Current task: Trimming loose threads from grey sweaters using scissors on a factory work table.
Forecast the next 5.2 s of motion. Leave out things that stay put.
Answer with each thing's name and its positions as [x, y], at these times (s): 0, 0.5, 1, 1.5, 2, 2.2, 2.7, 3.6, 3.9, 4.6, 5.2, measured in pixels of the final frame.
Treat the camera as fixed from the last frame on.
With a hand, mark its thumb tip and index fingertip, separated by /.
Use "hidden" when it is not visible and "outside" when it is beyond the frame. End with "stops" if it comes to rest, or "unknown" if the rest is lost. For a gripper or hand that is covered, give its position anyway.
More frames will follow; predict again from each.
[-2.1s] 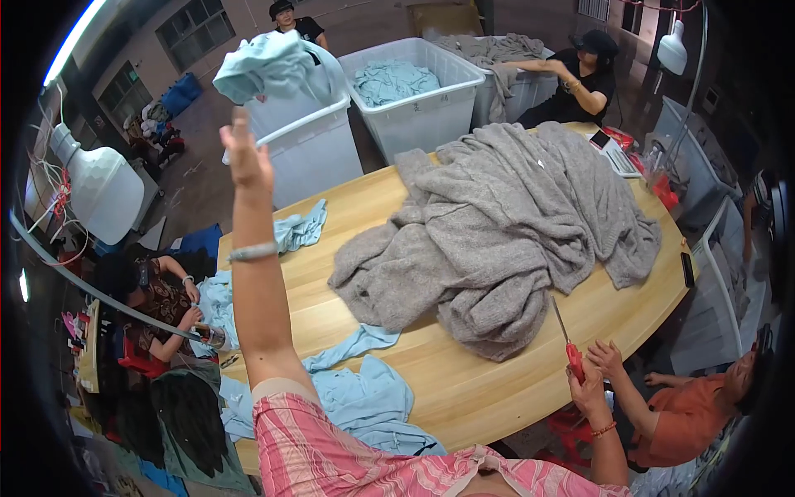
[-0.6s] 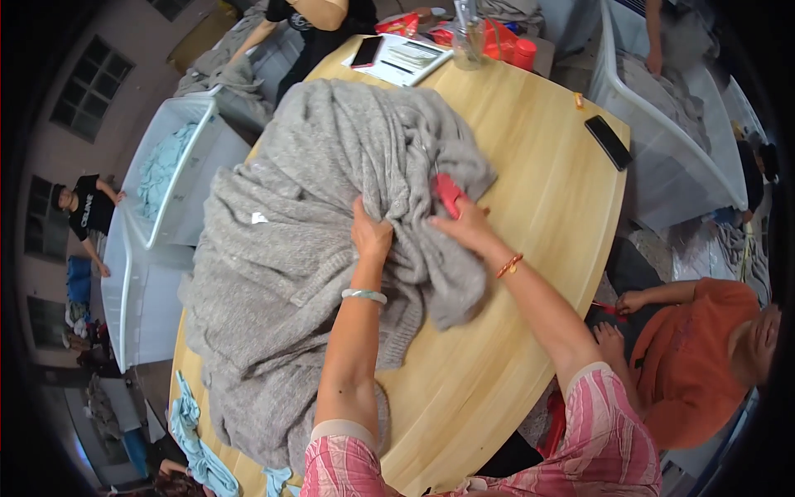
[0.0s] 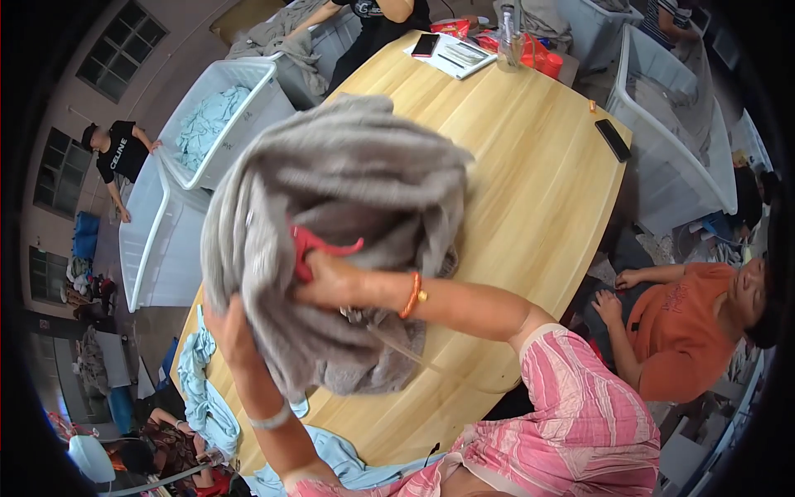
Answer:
red-handled air blow gun: [311, 248] [434, 341] [457, 251] [246, 189] [377, 119] [359, 181] [325, 219] [253, 313] [224, 179] [386, 243] [422, 430]
pile of grey sweaters: [335, 236] [338, 282] [343, 257] [301, 244] [323, 245] [307, 266] [318, 317] [286, 378] stops
grey buttoned sweater: hidden hidden hidden hidden hidden hidden hidden [300, 400] [252, 404] [297, 352] [317, 369]
left hand: [247, 290]/[235, 260] [325, 383]/[301, 368] [322, 289]/[288, 264] [226, 321]/[203, 307] [330, 314]/[278, 305] [323, 326]/[279, 320] [329, 369]/[290, 365] [342, 451]/[328, 443] outside/[286, 457] [328, 354]/[297, 333] [357, 410]/[341, 391]
right hand: [293, 294]/[299, 288] [444, 366]/[438, 363] [444, 275]/[452, 260] [267, 219]/[279, 216] [373, 134]/[383, 126] [367, 184]/[364, 187] [375, 238]/[376, 226] [263, 333]/[279, 324] [169, 186]/[184, 185] [399, 258]/[407, 243] [440, 434]/[437, 416]

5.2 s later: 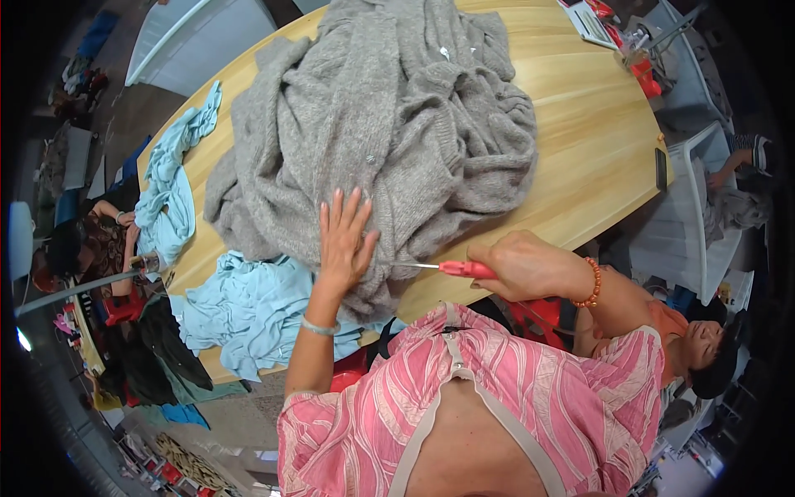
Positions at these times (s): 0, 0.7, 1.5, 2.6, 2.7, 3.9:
red-handled air blow gun: [462, 268] [469, 195] [658, 69] [469, 99] [466, 108] [498, 74]
grey buttoned sweater: [354, 168] [346, 147] outside [362, 66] [363, 55] [401, 190]
left hand: [370, 232]/[368, 201] [363, 278]/[349, 258] unknown
right hand: [480, 280]/[486, 258] [464, 212]/[471, 211] [630, 59]/[629, 38] [447, 144]/[456, 105] [449, 151]/[453, 108] [500, 103]/[511, 89]

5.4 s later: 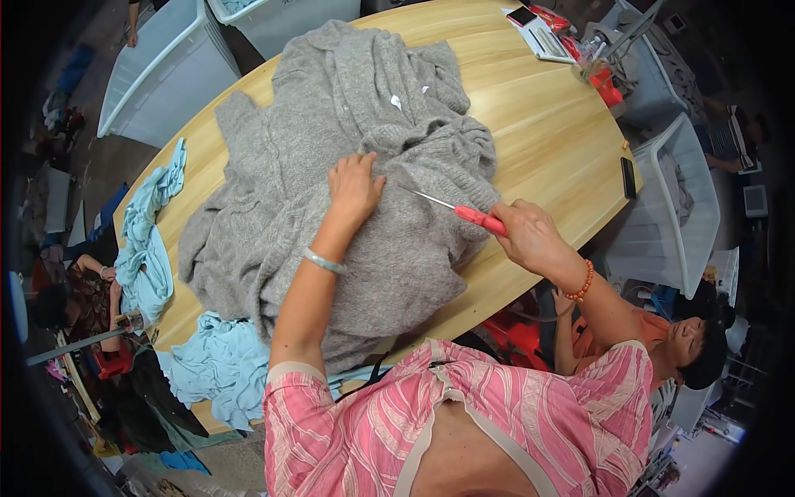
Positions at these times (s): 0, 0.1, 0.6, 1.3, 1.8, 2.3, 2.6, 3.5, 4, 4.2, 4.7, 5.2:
red-handled air blow gun: [477, 219] [470, 222] [457, 225] [437, 232] [436, 247] [414, 273] [423, 288] [641, 76] [549, 213] [539, 225] [468, 236] [465, 237]
grey buttoned sweater: [391, 242] [391, 244] [390, 245] [384, 251] [381, 249] [368, 253] [355, 257] [631, 219] [603, 258] stops
grey buttoned sweater: hidden hidden hidden hidden hidden hidden hidden [364, 214] [364, 214] [379, 218] [349, 238] [358, 227]
left hand: [383, 176]/[372, 156] [380, 180]/[371, 163] [375, 173]/[374, 180] [347, 188]/[342, 180] [324, 199]/[316, 182] [321, 232]/[324, 224] [295, 260]/[271, 240] [639, 360]/[663, 340] [416, 216]/[408, 171] [332, 241]/[328, 218] [148, 324]/[148, 313] [252, 280]/[237, 253]
right hand: [499, 230]/[499, 218] [493, 234]/[494, 223] [474, 236]/[485, 225] [461, 245]/[463, 233] [449, 261]/[457, 250] [431, 282]/[442, 270] [434, 302]/[444, 290] [590, 176]/[593, 161] [560, 226]/[561, 216] [546, 237]/[547, 227] [474, 248]/[474, 234] [470, 249]/[470, 239]

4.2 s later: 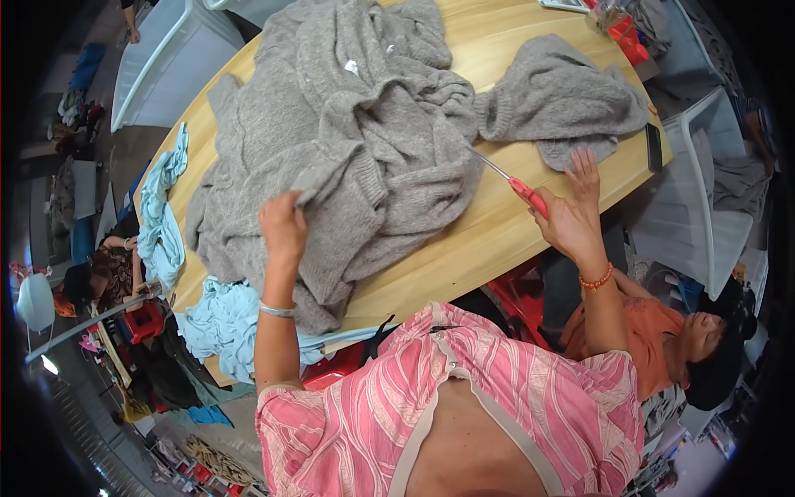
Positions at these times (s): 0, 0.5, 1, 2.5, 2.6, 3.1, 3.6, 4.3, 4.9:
red-handled air blow gun: [527, 195] [430, 206] [432, 206] [406, 244] [415, 230] [400, 233] [388, 207] [396, 205] [389, 170]
grey buttoned sweater: [373, 180] [342, 202] [353, 190] [394, 148] [395, 149] [389, 159] [376, 160] [367, 152] [370, 151]
left hand: [302, 210]/[297, 189] [154, 291]/[155, 282] [239, 247]/[227, 224] [336, 179]/[338, 170] [334, 186]/[335, 176] [328, 175]/[331, 172] [318, 142]/[319, 144] [306, 113]/[309, 109] [321, 116]/[324, 114]
right hand: [534, 210]/[537, 198] [436, 219]/[438, 204] [437, 220]/[439, 208] [429, 249]/[435, 240] [431, 245]/[438, 234] [421, 253]/[426, 239] [404, 226]/[411, 213] [410, 220]/[414, 206] [398, 198]/[409, 190]

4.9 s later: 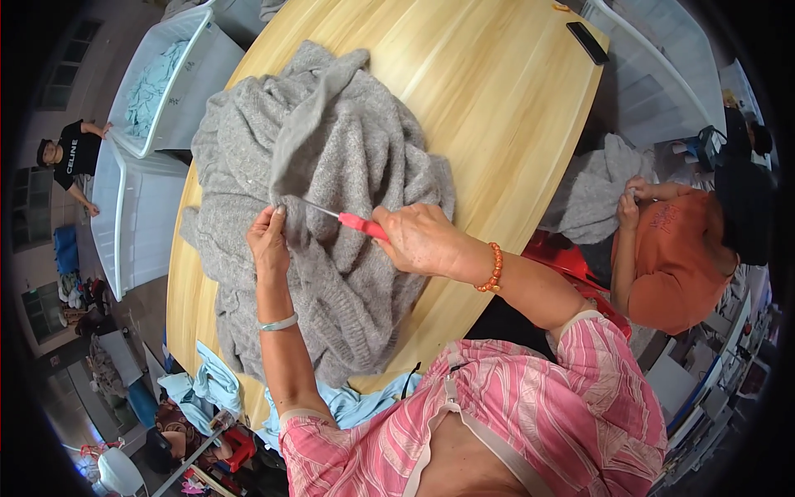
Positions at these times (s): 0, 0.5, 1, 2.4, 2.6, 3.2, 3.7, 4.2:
red-handled air blow gun: [361, 225] [388, 246] [523, 246] [419, 71] [524, 57] [574, 226] [557, 226] [560, 233]
grey buttoned sweater: [345, 209] [373, 205] [414, 215] [445, 200] [478, 160] [495, 142] stops
left hand: [282, 206]/[283, 202] [304, 196]/[308, 205] [499, 267]/[501, 244] [491, 324]/[495, 304] [503, 294]/[505, 275] [467, 185]/[478, 170] [464, 149]/[454, 131] [406, 165]/[411, 143]
right hand: [383, 245]/[390, 232] [418, 267]/[418, 255] [523, 255]/[528, 235] [418, 89]/[412, 68] [521, 72]/[529, 55] [570, 237]/[578, 225] [555, 237]/[563, 228] [557, 241]/[564, 230]

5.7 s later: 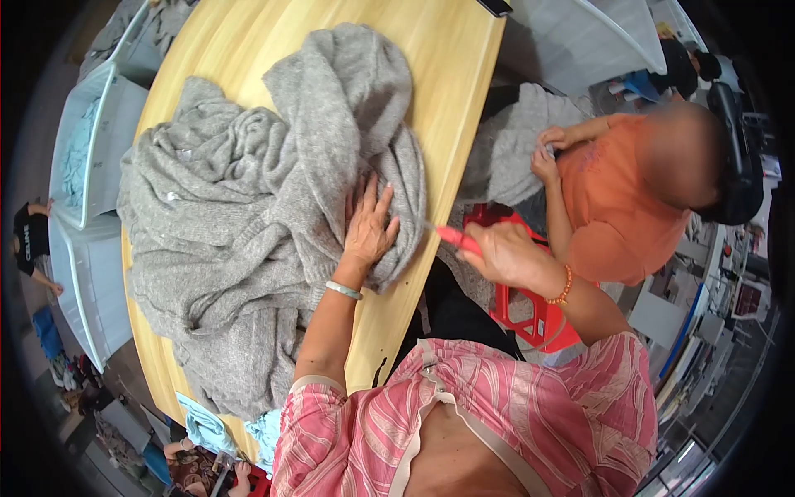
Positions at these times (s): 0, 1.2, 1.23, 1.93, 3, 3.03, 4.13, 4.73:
red-handled air blow gun: [457, 239] [442, 203] [439, 205] [281, 270] [295, 332] [292, 333] [259, 309] [240, 294]
grey buttoned sweater: [350, 149] [384, 43] stops
grey buttoned sweater: [230, 224] [232, 251] [226, 250] [229, 291] [231, 282] [230, 282] [222, 273] [222, 278]
left hand: [398, 219]/[391, 186] [279, 257]/[268, 229] [275, 262]/[263, 234] [269, 356]/[246, 357] [238, 335]/[239, 333] [238, 334]/[239, 332] [198, 314]/[201, 303] [205, 307]/[204, 302]
right hand: [469, 260]/[481, 244] [443, 211]/[439, 193] [438, 215]/[435, 197] [284, 287]/[279, 262] [305, 337]/[305, 318] [303, 339]/[304, 320] [269, 318]/[273, 297] [258, 308]/[262, 290]

